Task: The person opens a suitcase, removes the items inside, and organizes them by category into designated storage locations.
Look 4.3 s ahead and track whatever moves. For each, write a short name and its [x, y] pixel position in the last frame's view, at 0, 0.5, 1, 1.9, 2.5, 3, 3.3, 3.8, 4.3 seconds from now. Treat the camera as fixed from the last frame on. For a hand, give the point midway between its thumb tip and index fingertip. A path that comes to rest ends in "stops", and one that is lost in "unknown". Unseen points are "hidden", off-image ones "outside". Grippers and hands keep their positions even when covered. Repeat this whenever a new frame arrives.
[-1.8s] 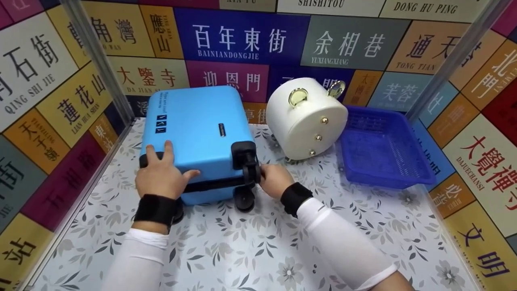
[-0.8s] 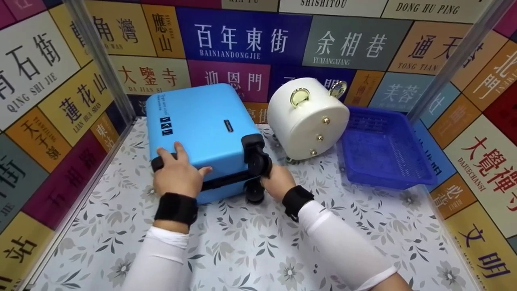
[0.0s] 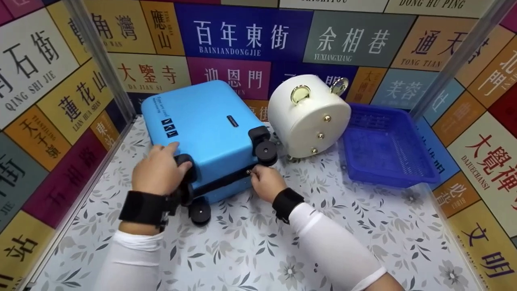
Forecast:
blue hard-shell suitcase: [206, 139] [205, 139] [202, 138] [197, 138] [195, 137] [193, 138] [193, 139] [188, 141] [188, 143]
left hand: [192, 150] [195, 150] [199, 150] [206, 157] [209, 166] [218, 165] [210, 164] [223, 159] [204, 156]
right hand: [257, 171] [257, 168] [255, 168] [259, 160] [260, 162] [262, 164] [259, 167] [259, 171] [263, 171]

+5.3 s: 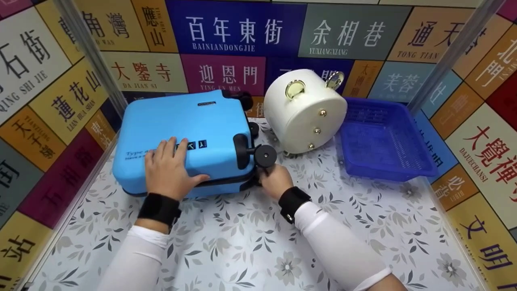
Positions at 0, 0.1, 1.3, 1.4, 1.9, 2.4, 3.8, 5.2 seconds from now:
blue hard-shell suitcase: [184, 141] [184, 141] [184, 143] [184, 143] [185, 143] [185, 143] [187, 134] [196, 133]
left hand: [204, 154] [204, 155] [217, 154] [217, 154] [218, 150] [263, 137] [238, 160] [202, 161]
right hand: [265, 169] [265, 170] [254, 174] [252, 175] [254, 173] [289, 155] [295, 150] [295, 148]

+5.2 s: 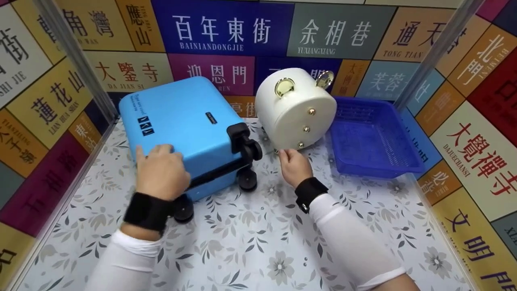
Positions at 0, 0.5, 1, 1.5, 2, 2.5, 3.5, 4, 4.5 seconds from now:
blue hard-shell suitcase: [184, 134] [182, 133] [183, 133] [195, 132] [215, 134] [225, 133] [229, 133] stops
left hand: [192, 162] [251, 129] [257, 133] [263, 143] [276, 149] [284, 153] [285, 136] [285, 135] [289, 142]
right hand: [285, 148] [281, 153] [282, 156] [284, 154] [290, 155] [292, 158] [290, 162] stops

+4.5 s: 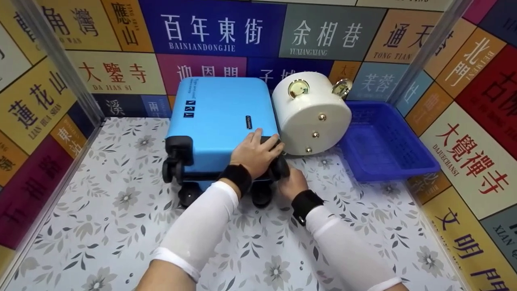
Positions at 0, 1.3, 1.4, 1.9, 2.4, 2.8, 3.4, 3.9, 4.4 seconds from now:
left hand: [283, 145] [282, 139] [279, 142] [245, 165] [237, 163] [235, 163] [223, 161] [208, 154] [199, 151]
right hand: [283, 166] [284, 166] [283, 164] [284, 153] [287, 156] stops

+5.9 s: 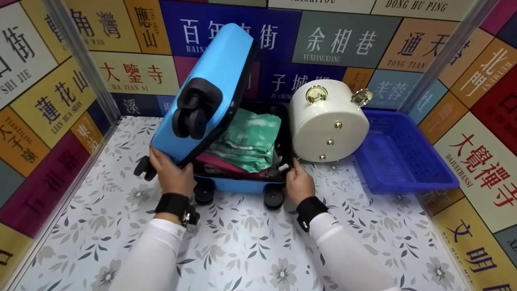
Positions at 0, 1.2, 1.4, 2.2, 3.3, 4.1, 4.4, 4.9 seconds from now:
blue hard-shell suitcase: [220, 129] [196, 130] [193, 130] [187, 132] [185, 134] stops
left hand: [175, 149] [164, 152] [162, 154] [164, 157] stops

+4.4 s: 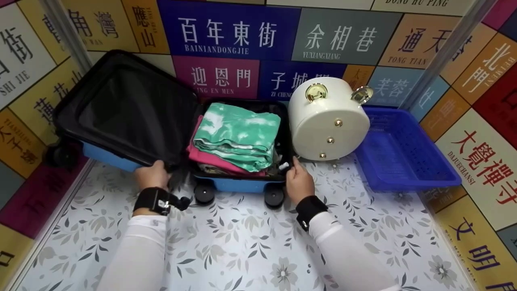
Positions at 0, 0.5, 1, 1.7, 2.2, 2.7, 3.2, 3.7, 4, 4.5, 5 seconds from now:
left hand: [164, 159] [161, 160] [159, 160] [145, 154] [219, 163] [217, 168] [216, 167] [220, 166] [219, 165] [216, 158] [203, 133]
right hand: [299, 158] [298, 158] [299, 158] [298, 157] [297, 156] [295, 155] [292, 154] [320, 147] [345, 145] [330, 142] [275, 133]

